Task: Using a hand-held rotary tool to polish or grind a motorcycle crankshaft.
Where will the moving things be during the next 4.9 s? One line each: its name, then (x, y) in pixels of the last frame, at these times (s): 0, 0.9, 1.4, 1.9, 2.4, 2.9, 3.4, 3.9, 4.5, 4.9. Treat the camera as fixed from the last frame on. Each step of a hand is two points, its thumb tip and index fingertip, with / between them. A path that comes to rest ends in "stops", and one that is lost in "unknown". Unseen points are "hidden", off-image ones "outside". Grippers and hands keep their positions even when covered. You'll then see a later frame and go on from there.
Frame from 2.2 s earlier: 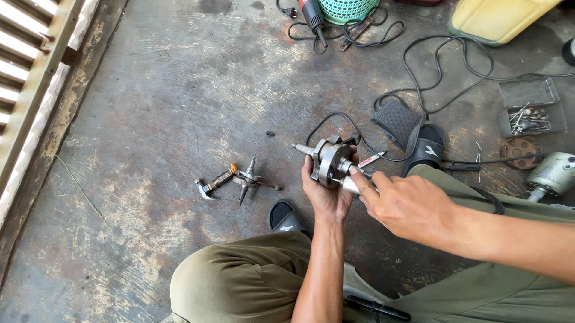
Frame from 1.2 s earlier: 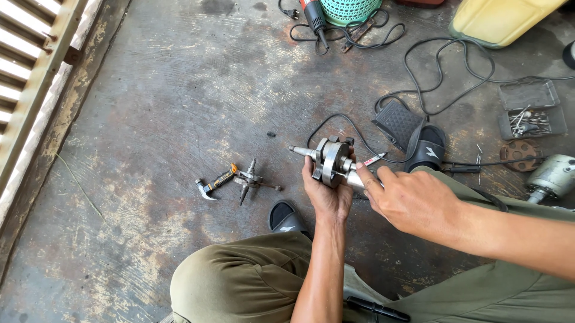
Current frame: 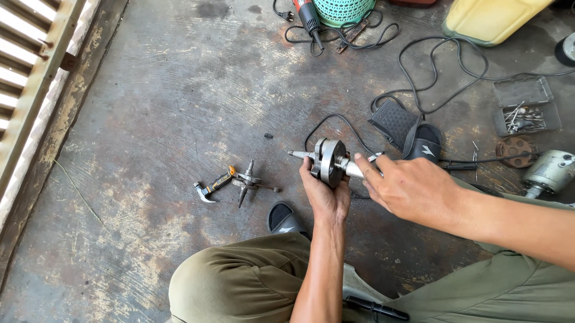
left hand: (303, 158)/(321, 154) (311, 157)/(326, 159) (312, 155)/(327, 159) (312, 161)/(328, 155) (313, 162)/(329, 156) (313, 162)/(329, 156) (313, 161)/(330, 156) (313, 161)/(329, 155) (313, 161)/(330, 155) (316, 153)/(325, 164)

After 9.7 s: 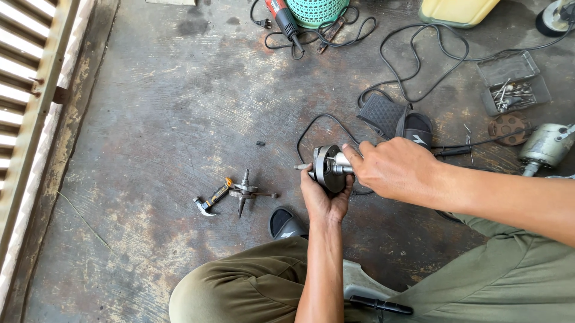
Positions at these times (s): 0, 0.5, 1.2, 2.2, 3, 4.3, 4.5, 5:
silver rotary tool handpiece: (345, 161) (346, 160) (349, 167) (348, 175) (350, 172) (347, 172) stops
right hand: (362, 167)/(350, 143) (363, 166)/(352, 143) (363, 171)/(356, 152) (368, 179)/(355, 161) (369, 178)/(359, 156) (365, 179)/(354, 158) stops

